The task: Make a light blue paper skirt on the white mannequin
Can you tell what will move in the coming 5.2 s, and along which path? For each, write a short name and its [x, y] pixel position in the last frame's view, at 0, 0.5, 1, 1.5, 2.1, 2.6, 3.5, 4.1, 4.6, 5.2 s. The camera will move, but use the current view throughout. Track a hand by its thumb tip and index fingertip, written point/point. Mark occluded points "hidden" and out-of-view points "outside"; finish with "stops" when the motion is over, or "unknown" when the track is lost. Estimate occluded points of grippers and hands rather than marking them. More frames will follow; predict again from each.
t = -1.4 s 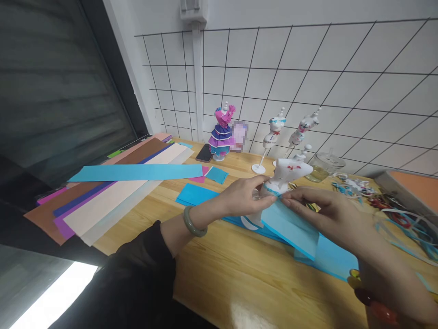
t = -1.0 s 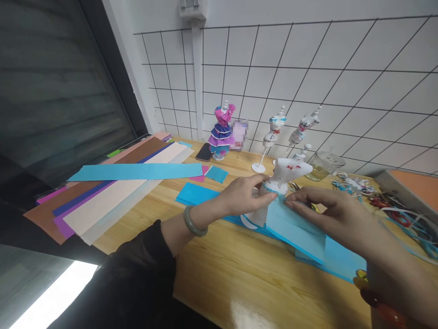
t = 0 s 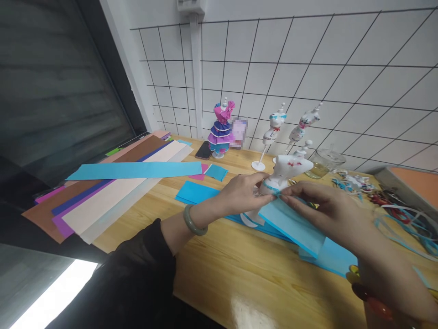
light blue skirt paper: [303, 231] [303, 230] [301, 227] [300, 224] [293, 230] [295, 230] [294, 227] [294, 229] [295, 225] [296, 225]
right hand: [286, 198]/[282, 201] [284, 196]/[284, 197] [283, 194]/[286, 194] [285, 197]/[289, 199] [284, 199]/[289, 210] [283, 202]/[279, 205] [282, 197]/[281, 203] [287, 203]/[283, 206] [284, 197]/[285, 202] [283, 193]/[285, 201]

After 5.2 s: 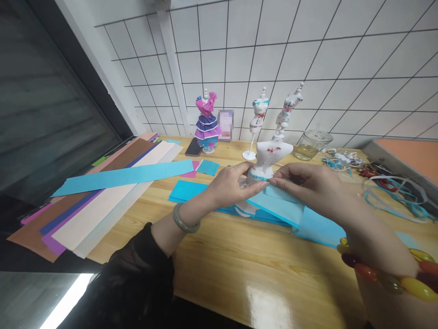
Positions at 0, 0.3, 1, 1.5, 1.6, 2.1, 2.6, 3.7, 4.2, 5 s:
white mini mannequin on a stand: [261, 172] [259, 172] [245, 170] [238, 163] [237, 163] [253, 168] [256, 167] stops
light blue skirt paper: [286, 209] [284, 207] [258, 175] [251, 178] [249, 178] [258, 201] [268, 204] [264, 203] stops
left hand: [268, 185]/[260, 175] [270, 181]/[260, 174] [257, 164]/[240, 175] [247, 154]/[233, 168] [247, 153]/[234, 168] [262, 176]/[250, 178] [259, 176]/[254, 176] [260, 182]/[255, 175] stops
right hand: [270, 179]/[274, 187] [270, 181]/[275, 184] [260, 193]/[254, 191] [251, 204]/[249, 203] [250, 209]/[249, 206] [266, 178]/[265, 189] [262, 185]/[268, 187] [262, 187]/[272, 187] [262, 190]/[263, 191] [262, 182]/[267, 184]

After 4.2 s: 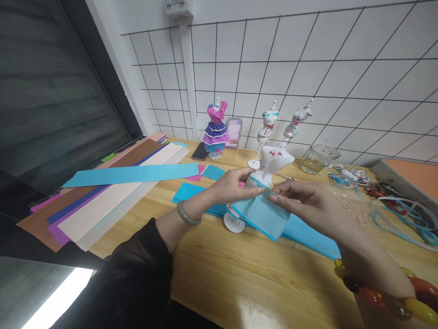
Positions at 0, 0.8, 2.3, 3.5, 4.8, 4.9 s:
left hand: [266, 191]/[262, 184] [265, 194]/[262, 184] [267, 188]/[263, 161] [267, 192]/[266, 167] [265, 196]/[265, 174] [265, 196]/[264, 174]
right hand: [269, 199]/[269, 200] [269, 191]/[272, 194] [266, 189]/[269, 187] [270, 193]/[274, 200] [268, 195]/[273, 197] [267, 196]/[273, 196]

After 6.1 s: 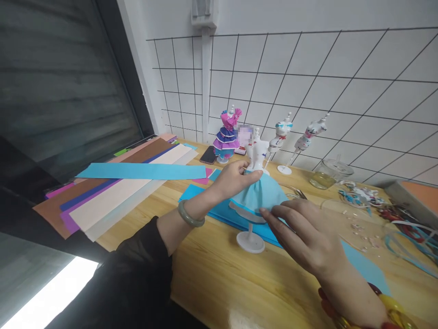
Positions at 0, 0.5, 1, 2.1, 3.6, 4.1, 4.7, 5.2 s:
white mini mannequin on a stand: [255, 177] [266, 186] [272, 196] [276, 194] [278, 194] [279, 195] [260, 183] [258, 178]
light blue skirt paper: [267, 196] [269, 216] [268, 227] [277, 225] [283, 231] [284, 232] [267, 200] [262, 195]
left hand: [264, 172]/[258, 173] [273, 192]/[274, 180] [275, 205]/[280, 191] [280, 208]/[280, 181] [279, 211]/[281, 183] [286, 211]/[281, 186] [270, 178]/[261, 173] [265, 173]/[258, 171]
right hand: [272, 218]/[260, 218] [289, 199]/[283, 196] [279, 214]/[280, 220] [282, 204]/[292, 214] [284, 209]/[287, 213] [282, 208]/[289, 213] [276, 213]/[273, 197] [267, 222]/[257, 221]

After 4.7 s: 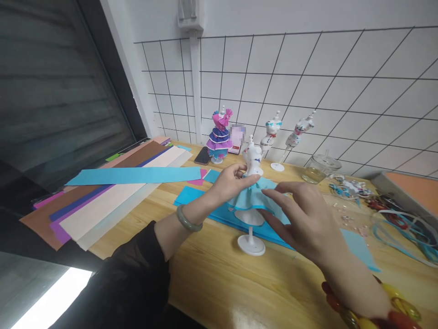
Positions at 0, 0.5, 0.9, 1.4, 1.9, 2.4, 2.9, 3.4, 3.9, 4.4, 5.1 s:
white mini mannequin on a stand: [253, 181] [250, 176] [261, 186] [263, 190] [264, 189] [266, 189] [266, 188] [267, 189] [267, 189] [268, 189] [262, 184]
light blue skirt paper: [259, 197] [254, 194] [258, 212] [257, 218] [264, 223] [267, 225] [271, 226] [270, 226] [271, 226] [271, 226] [267, 217]
left hand: [261, 176]/[253, 171] [256, 172]/[250, 169] [263, 193]/[267, 178] [264, 199]/[268, 184] [264, 197]/[269, 180] [267, 205]/[271, 180] [266, 203]/[272, 179] [266, 204]/[271, 179] [267, 205]/[272, 180] [267, 206]/[272, 180] [267, 191]/[269, 180]
right hand: [268, 210]/[263, 195] [259, 220]/[250, 219] [275, 193]/[269, 202] [270, 205]/[274, 215] [269, 202]/[272, 211] [268, 201]/[273, 211] [272, 203]/[270, 209] [271, 199]/[271, 203] [269, 198]/[273, 203] [269, 199]/[273, 203] [271, 197]/[274, 193]

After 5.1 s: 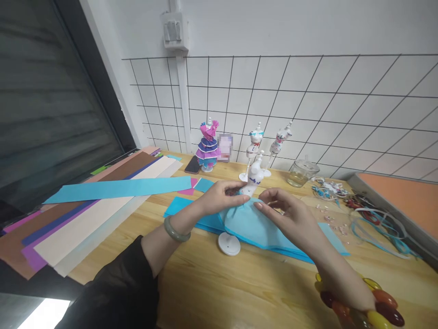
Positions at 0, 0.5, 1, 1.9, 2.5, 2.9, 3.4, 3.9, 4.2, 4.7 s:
white mini mannequin on a stand: [248, 192] [240, 192] [238, 190] [250, 194] [252, 195] stops
light blue skirt paper: [253, 224] [245, 202] [246, 201] [248, 222] stops
left hand: [252, 199]/[254, 187] [247, 188]/[246, 183] [244, 186]/[242, 179] [249, 201]/[254, 187] [250, 202]/[256, 186] [251, 203]/[257, 189] [249, 203]/[253, 186] [251, 204]/[256, 187] stops
right hand: [256, 204]/[259, 200] [245, 219]/[240, 216] [236, 228]/[234, 225] [255, 205]/[255, 209] [254, 204]/[255, 206] [255, 203]/[257, 206] [253, 204]/[254, 207] [255, 206]/[253, 209] [254, 205]/[256, 206] [253, 203]/[258, 204]

